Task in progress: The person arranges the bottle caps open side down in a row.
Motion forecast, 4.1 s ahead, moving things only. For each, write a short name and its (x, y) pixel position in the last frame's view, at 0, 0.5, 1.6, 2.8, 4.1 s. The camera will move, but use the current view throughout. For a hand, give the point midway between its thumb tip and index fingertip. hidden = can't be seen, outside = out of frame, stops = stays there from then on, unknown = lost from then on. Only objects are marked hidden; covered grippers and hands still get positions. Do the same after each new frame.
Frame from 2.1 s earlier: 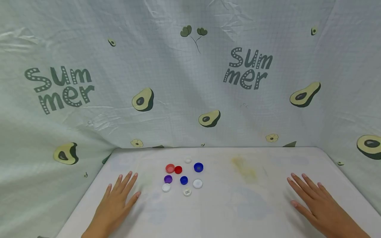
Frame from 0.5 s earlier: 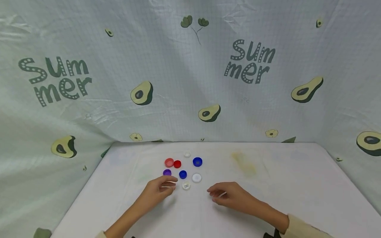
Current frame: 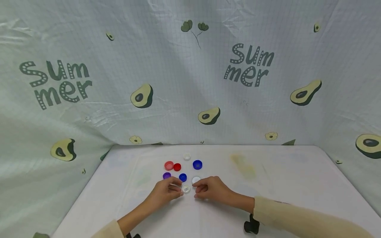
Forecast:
small white bottle cap with printed top: (186, 189) (186, 189) (193, 192) (208, 174) (222, 166)
left hand: (180, 188) (181, 189) (190, 192) (204, 173) (217, 163)
right hand: (191, 192) (187, 190) (193, 193) (208, 180) (221, 168)

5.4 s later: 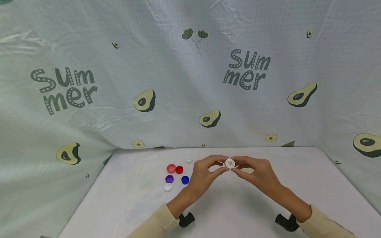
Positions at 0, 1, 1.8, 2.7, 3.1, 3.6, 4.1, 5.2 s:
small white bottle cap with printed top: (230, 163) (236, 160) (236, 157) (235, 162) stops
left hand: (226, 164) (233, 161) (233, 158) (231, 161) (231, 162) (230, 163) (217, 158) (191, 182)
right hand: (230, 166) (235, 162) (234, 158) (232, 162) (232, 163) (232, 163) (235, 162) (204, 184)

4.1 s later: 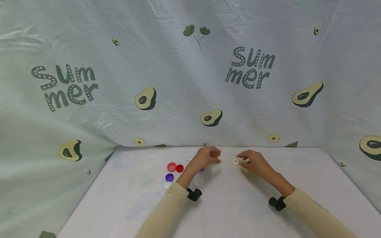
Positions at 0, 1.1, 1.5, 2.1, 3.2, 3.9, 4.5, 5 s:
large white bottle cap: (198, 182) (198, 182) (198, 182) (199, 181) (208, 174) (219, 170) (227, 168) (231, 165)
left hand: (218, 157) (191, 181) (192, 182) (195, 181) (204, 173) (215, 169) (222, 167) (226, 162)
right hand: (236, 162) (204, 183) (200, 182) (200, 181) (208, 175) (220, 171) (229, 170) (233, 167)

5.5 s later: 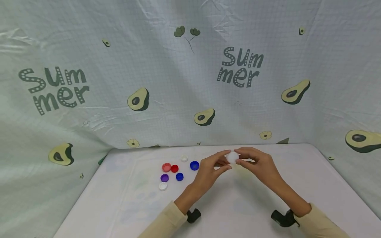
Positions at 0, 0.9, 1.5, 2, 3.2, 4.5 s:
large white bottle cap: (233, 157) (238, 156) (240, 154) (240, 152) (238, 159) (237, 162)
left hand: (229, 159) (235, 155) (238, 155) (238, 153) (235, 161) (232, 161)
right hand: (233, 157) (239, 157) (241, 156) (240, 154) (237, 160) (237, 163)

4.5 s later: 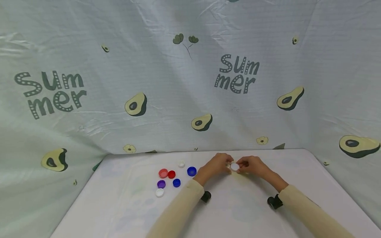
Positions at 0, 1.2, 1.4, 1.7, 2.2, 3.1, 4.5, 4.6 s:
large blue bottle cap: (192, 171) (192, 171) (192, 171) (192, 171) (192, 172) (199, 166) (215, 169) (216, 169)
left hand: (229, 167) (188, 170) (188, 172) (187, 172) (188, 174) (196, 165) (209, 167) (210, 166)
right hand: (235, 168) (201, 172) (196, 172) (193, 171) (191, 173) (199, 166) (215, 172) (215, 172)

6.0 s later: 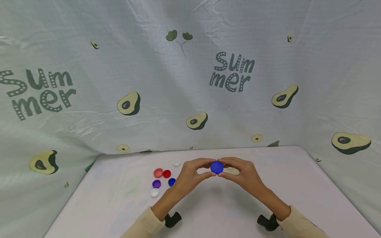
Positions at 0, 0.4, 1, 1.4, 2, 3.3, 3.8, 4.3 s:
large blue bottle cap: (217, 167) (223, 164) (238, 162) (241, 167) (244, 168) (242, 158) (241, 161) (240, 162)
left hand: (213, 167) (221, 165) (235, 164) (238, 169) (241, 169) (239, 159) (237, 161) (236, 163)
right hand: (217, 168) (224, 166) (237, 164) (240, 169) (243, 168) (242, 159) (239, 161) (238, 163)

